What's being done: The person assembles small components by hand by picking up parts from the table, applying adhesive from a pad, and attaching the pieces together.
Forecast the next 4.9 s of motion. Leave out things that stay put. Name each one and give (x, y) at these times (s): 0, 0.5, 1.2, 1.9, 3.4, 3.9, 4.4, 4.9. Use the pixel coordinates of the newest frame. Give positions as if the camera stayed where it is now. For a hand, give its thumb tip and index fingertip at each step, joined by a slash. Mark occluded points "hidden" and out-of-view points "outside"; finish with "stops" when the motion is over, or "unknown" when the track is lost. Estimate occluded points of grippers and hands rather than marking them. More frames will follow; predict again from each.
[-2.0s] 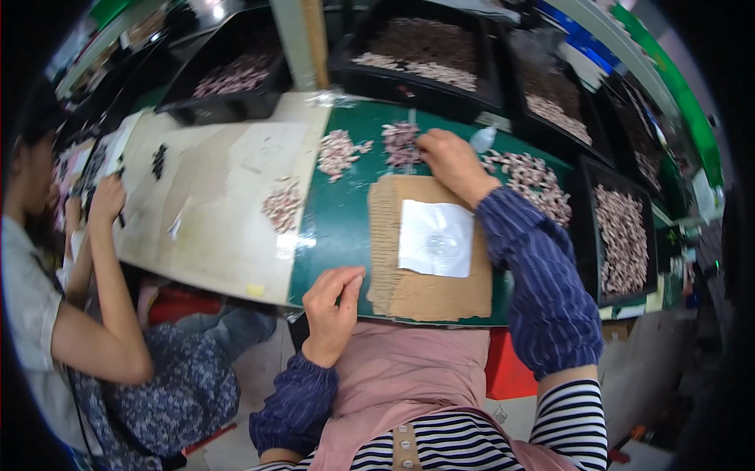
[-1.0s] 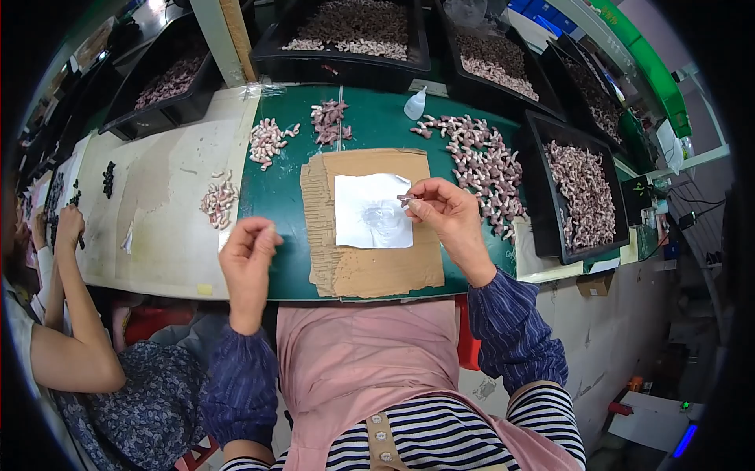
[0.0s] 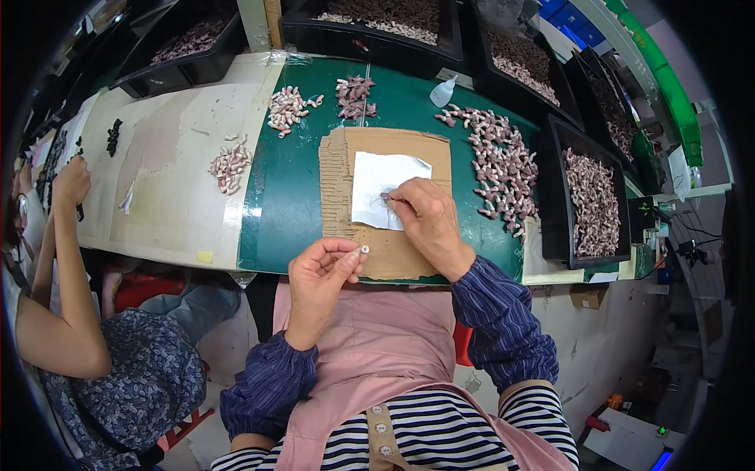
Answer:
small mauve toy body: (387, 197) (381, 228) (378, 240) (414, 218) (396, 201) (382, 233) (386, 256) (421, 262)
small pink-white toy limb: (365, 250) (365, 242) (374, 245) (407, 229) (394, 210) (379, 247) (380, 269) (413, 272)
small pink-white toy limb: hidden hidden hidden (318, 100) (350, 225) (373, 236) (377, 258) (413, 262)
left hand: (354, 253)/(356, 245) (357, 249)/(356, 239) (368, 252)/(364, 246) (311, 100)/(316, 95) (343, 228)/(343, 220) (366, 238)/(369, 235) (368, 254)/(368, 256) (404, 264)/(407, 258)
right hand: (397, 204)/(397, 199) (388, 236)/(391, 228) (385, 245)/(390, 238) (420, 223)/(420, 212) (406, 197)/(405, 195) (390, 237)/(392, 225) (391, 259)/(387, 254) (426, 263)/(422, 257)

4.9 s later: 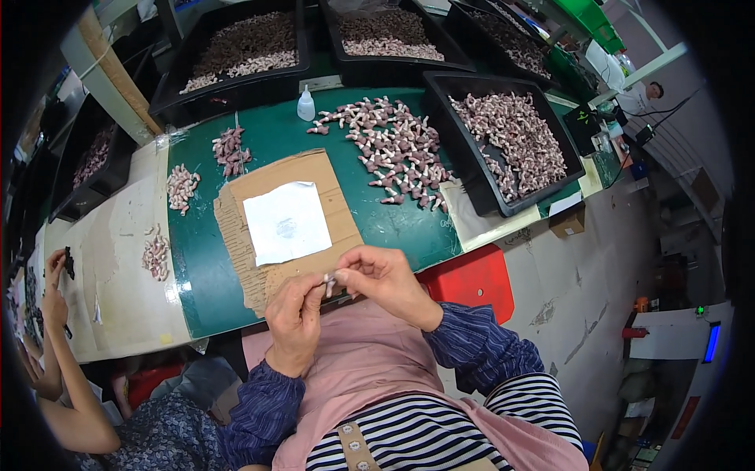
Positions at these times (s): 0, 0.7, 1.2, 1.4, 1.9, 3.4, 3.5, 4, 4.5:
small mauve toy body: hidden hidden hidden (257, 146) (296, 154) (293, 224) (291, 223) (291, 225) (276, 264)
small pink-white toy limb: hidden hidden hidden hidden hidden (252, 294) (255, 292) (270, 280) (271, 277)
left hand: (318, 285)/(317, 279) (259, 285)/(255, 276) (199, 307)/(197, 297) (165, 294)/(160, 285) (166, 285)/(165, 281) (247, 299)/(251, 292) (249, 298)/(251, 290) (266, 291)/(263, 283) (268, 287)/(264, 282)
right hand: (338, 275)/(335, 271) (352, 189)/(349, 180) (255, 153)/(265, 147) (256, 150)/(268, 146) (293, 154)/(300, 158) (302, 226)/(303, 222) (300, 224)/(301, 221) (300, 225)/(299, 221) (286, 266)/(285, 258)

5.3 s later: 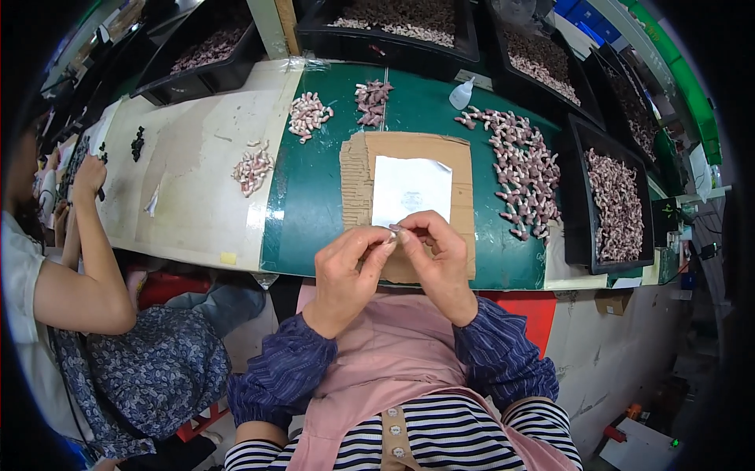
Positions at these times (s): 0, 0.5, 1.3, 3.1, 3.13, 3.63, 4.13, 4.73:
small mauve toy body: (395, 230) (430, 222) (422, 208) (383, 268) (385, 265) (494, 218) (486, 180) hidden
small pink-white toy limb: (390, 235) (424, 231) (419, 219) (380, 278) (381, 276) (485, 224) hidden hidden
small pink-white toy limb: hidden (321, 114) (337, 177) (377, 267) (379, 265) (489, 216) hidden hidden
left hand: (384, 243)/(382, 235) (312, 116)/(315, 112) (336, 180)/(340, 170) (374, 264)/(370, 260) (376, 262)/(374, 259) (387, 261)/(390, 258) (354, 255)/(358, 252) (317, 234)/(319, 228)
right hand: (402, 234)/(402, 227) (436, 226)/(434, 217) (429, 206)/(429, 199) (390, 266)/(388, 258) (394, 265)/(392, 257) (497, 225)/(500, 218) (489, 189)/(492, 183) (379, 124)/(385, 117)

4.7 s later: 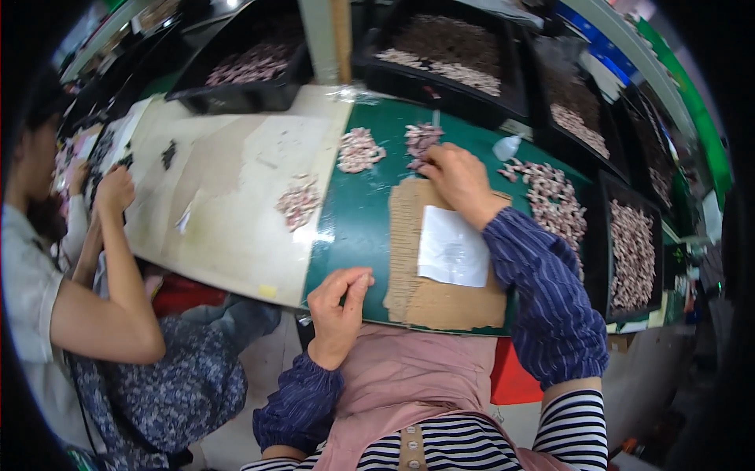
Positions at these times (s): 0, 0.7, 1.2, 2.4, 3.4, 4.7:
small mauve toy body: (419, 162) (464, 233) (451, 252) (436, 282) (465, 263) (455, 250)
small pink-white toy limb: hidden hidden (369, 264) (431, 286) (460, 273) (455, 261)
left hand: (362, 276)/(364, 271) (319, 239)/(317, 237) (367, 271)/(364, 260) (423, 293)/(424, 286) (409, 162)/(406, 160) (396, 289)/(403, 282)
right hand: (425, 168)/(431, 161) (472, 237)/(470, 228) (460, 257)/(461, 252) (443, 289)/(448, 283) (473, 268)/(471, 259) (462, 248)/(462, 242)

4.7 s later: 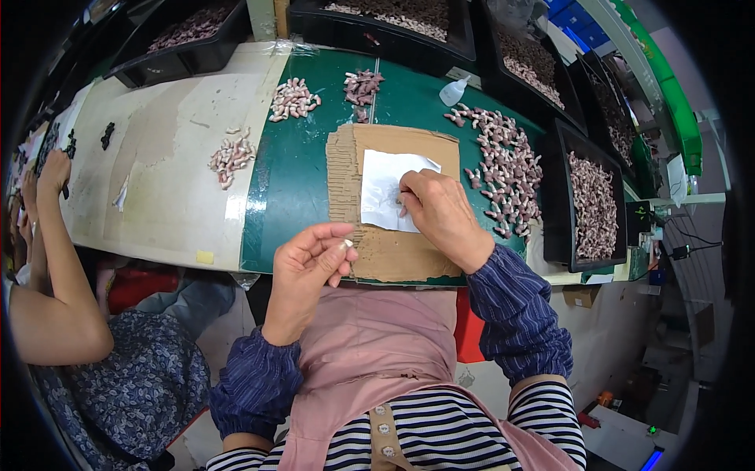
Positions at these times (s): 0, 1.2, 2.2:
small mauve toy body: (402, 198) (385, 241) (441, 257)
small pink-white toy limb: (402, 210) (385, 253) (435, 268)
small pink-white toy limb: (348, 244) (375, 244) (434, 257)
left hand: (339, 241)/(346, 234) (364, 251)/(364, 246) (418, 264)/(430, 260)
right hand: (409, 194)/(409, 188) (394, 239)/(395, 229) (444, 256)/(441, 251)

